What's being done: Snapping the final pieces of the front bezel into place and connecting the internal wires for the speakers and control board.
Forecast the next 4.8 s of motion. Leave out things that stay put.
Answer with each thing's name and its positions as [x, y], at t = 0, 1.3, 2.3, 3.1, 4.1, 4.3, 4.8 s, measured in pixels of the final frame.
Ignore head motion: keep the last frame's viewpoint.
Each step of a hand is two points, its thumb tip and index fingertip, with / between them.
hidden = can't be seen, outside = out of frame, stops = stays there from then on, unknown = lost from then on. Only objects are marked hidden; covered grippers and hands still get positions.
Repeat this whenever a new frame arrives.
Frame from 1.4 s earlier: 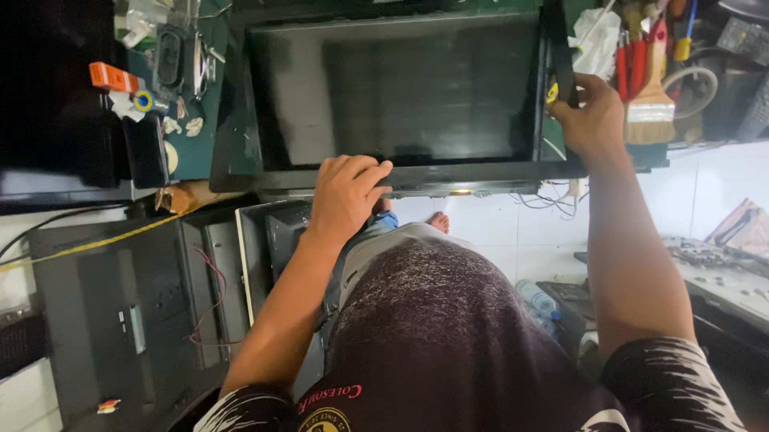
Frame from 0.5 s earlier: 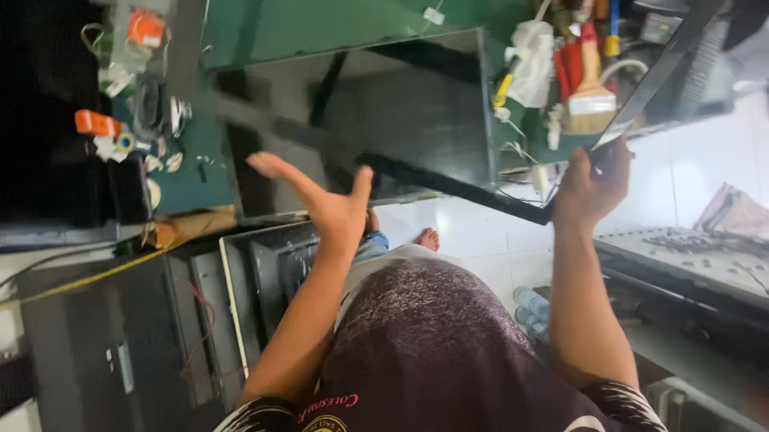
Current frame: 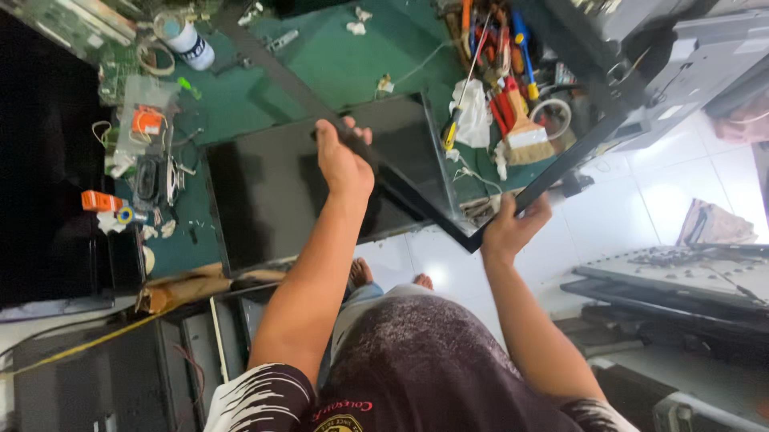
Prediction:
black plastic TV front bezel: [439, 84] [631, 203] outside [492, 368] [369, 334] [362, 327] [348, 327]
left hand: [318, 123]/[334, 119] [462, 220]/[492, 217] [385, 303]/[406, 285] [310, 342]/[319, 345] [237, 313]/[207, 305] [230, 307]/[213, 299] [221, 295]/[207, 287]
right hand: [508, 200]/[543, 197] [745, 331]/[758, 346] outside [526, 315]/[511, 321] [466, 248]/[479, 239] [465, 246]/[478, 233] [456, 245]/[473, 228]

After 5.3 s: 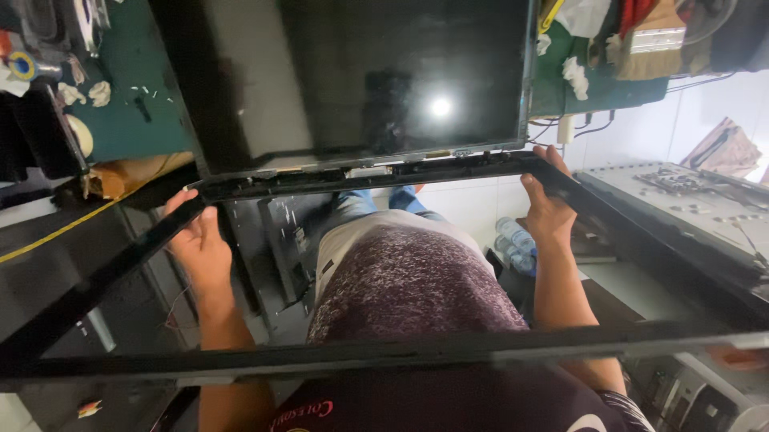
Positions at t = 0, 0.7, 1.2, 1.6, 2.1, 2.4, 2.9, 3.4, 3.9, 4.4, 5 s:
black plastic TV front bezel: [379, 258] [383, 249] [382, 164] [361, 67] [352, 60] [349, 60] [367, 62] [360, 58] [368, 56] [366, 64] [354, 70]
left hand: [209, 212]/[181, 199] [205, 215]/[178, 199] [208, 206]/[177, 191] [209, 187]/[181, 181] [200, 176]/[171, 165] [204, 175]/[172, 163] [210, 168]/[186, 151] [214, 171]/[185, 150] [207, 167]/[212, 167] [210, 177]/[206, 175] [180, 117]/[189, 130]
right hand: [523, 182]/[551, 154] [530, 185]/[551, 160] [527, 172]/[543, 155] [530, 158]/[541, 144] [529, 153]/[539, 138] [527, 154]/[539, 135] [529, 153]/[538, 138] [523, 155]/[529, 143] [528, 128]/[529, 140] [519, 140]/[543, 151] [548, 77]/[537, 82]

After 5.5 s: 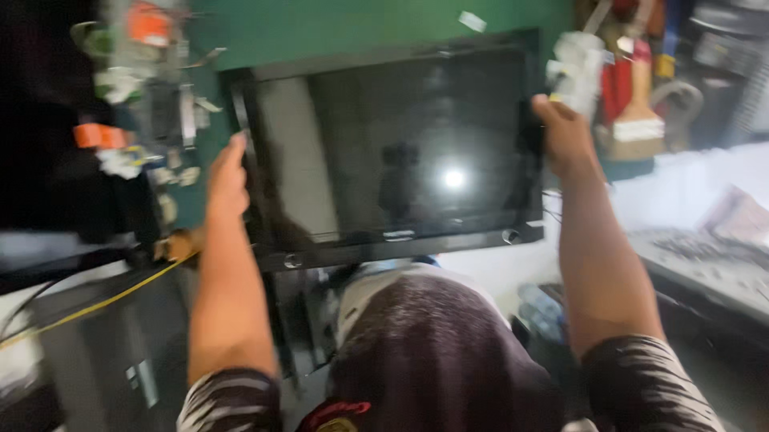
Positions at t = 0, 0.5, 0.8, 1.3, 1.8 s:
left hand: [240, 139]/[244, 141] [240, 92]/[250, 98] [326, 52]/[311, 64] [296, 84]/[283, 48] [253, 185]/[256, 186]
right hand: [536, 99]/[536, 102] [517, 62]/[543, 50] [376, 58]/[396, 51] [468, 60]/[485, 31] [531, 161]/[529, 159]

